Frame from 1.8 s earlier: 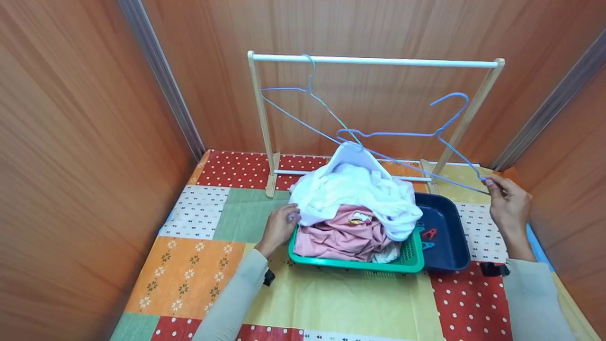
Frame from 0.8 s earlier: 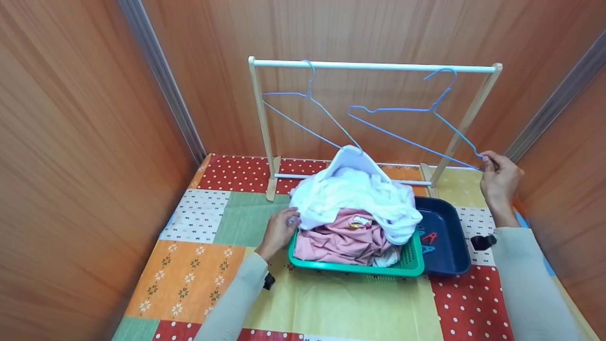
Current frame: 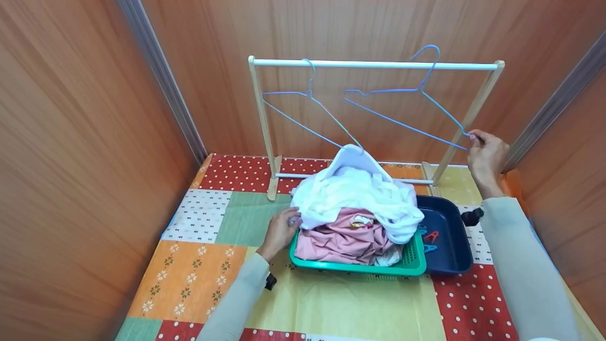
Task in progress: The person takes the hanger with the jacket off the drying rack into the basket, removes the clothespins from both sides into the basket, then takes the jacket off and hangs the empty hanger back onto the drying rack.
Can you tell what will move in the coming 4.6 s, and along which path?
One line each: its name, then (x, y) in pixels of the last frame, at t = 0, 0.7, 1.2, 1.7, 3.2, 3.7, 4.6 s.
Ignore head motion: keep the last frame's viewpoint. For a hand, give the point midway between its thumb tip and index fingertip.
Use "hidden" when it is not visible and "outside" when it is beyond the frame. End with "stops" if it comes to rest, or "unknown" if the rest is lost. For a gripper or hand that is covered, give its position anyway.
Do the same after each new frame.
blue wire hanger: (413, 107) (400, 109) (396, 116) stops
left hand: (297, 218) (297, 217) (298, 217) (298, 218) (290, 208) (290, 211) (295, 205)
right hand: (468, 134) (450, 134) (445, 138) (448, 138) (405, 208) (404, 211) (409, 206)

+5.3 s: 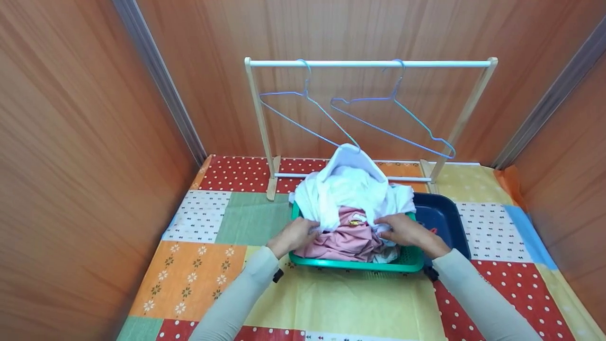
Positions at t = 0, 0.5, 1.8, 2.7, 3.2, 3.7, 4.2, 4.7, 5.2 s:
left hand: (316, 228) (308, 211) (291, 192) (312, 174) (329, 213) (326, 204) (308, 179) (310, 189) (315, 185)
right hand: (373, 227) (384, 212) (405, 190) (394, 172) (366, 203) (366, 206) (373, 175) (370, 175) (370, 179)

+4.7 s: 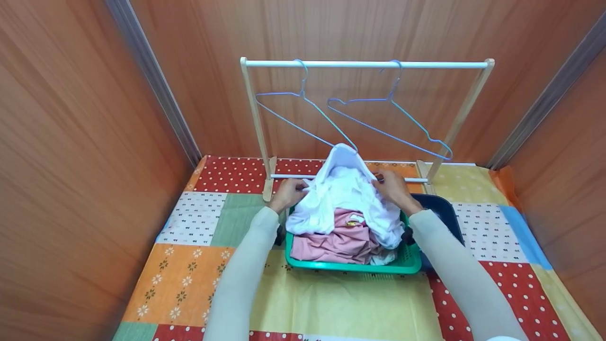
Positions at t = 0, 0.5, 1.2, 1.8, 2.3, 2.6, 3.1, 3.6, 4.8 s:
left hand: (306, 190) (312, 187) (330, 214) (328, 235) (327, 245) (328, 228) (315, 191) (305, 185) (321, 200)
right hand: (367, 176) (367, 181) (357, 209) (360, 231) (358, 241) (358, 232) (365, 197) (363, 176) (373, 193)

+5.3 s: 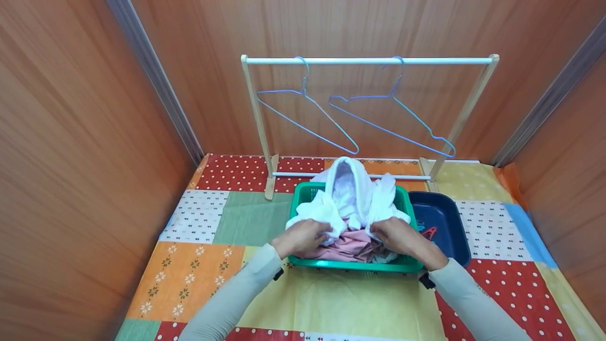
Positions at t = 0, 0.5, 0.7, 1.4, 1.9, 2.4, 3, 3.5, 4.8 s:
left hand: (328, 234) (325, 218) (317, 201) (314, 189) (326, 176) (334, 177) (345, 195) (333, 179) (326, 200)
right hand: (367, 233) (375, 214) (380, 195) (375, 186) (377, 180) (363, 182) (353, 206) (360, 193) (349, 202)

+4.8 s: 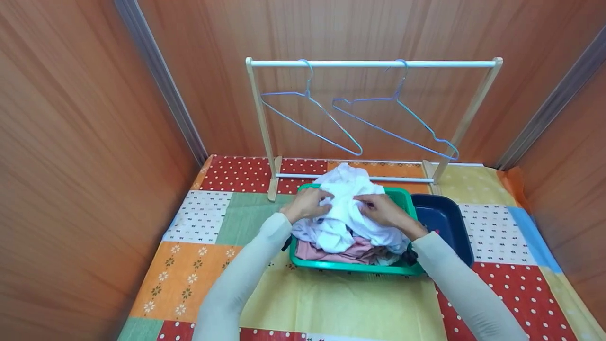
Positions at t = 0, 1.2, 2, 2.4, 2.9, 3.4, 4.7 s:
left hand: (329, 202) (326, 224) (333, 202) (333, 196) (338, 183) (343, 183) (341, 220)
right hand: (352, 204) (346, 230) (356, 175) (350, 177) (353, 185) (355, 182) (362, 217)

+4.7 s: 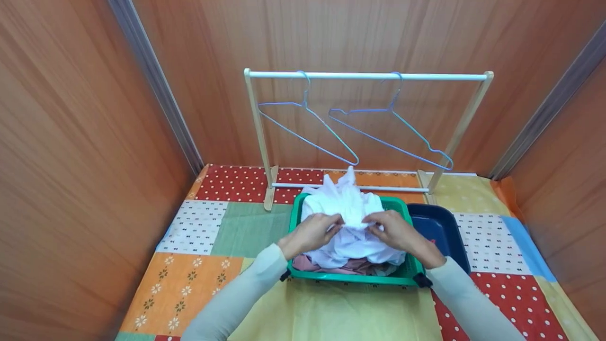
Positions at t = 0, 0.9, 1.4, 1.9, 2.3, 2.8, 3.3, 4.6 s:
left hand: (339, 229) (326, 201) (324, 191) (329, 190) (331, 190) (335, 223) (332, 255) (333, 194)
right hand: (359, 227) (357, 197) (347, 186) (352, 188) (353, 187) (360, 210) (357, 243) (348, 193)

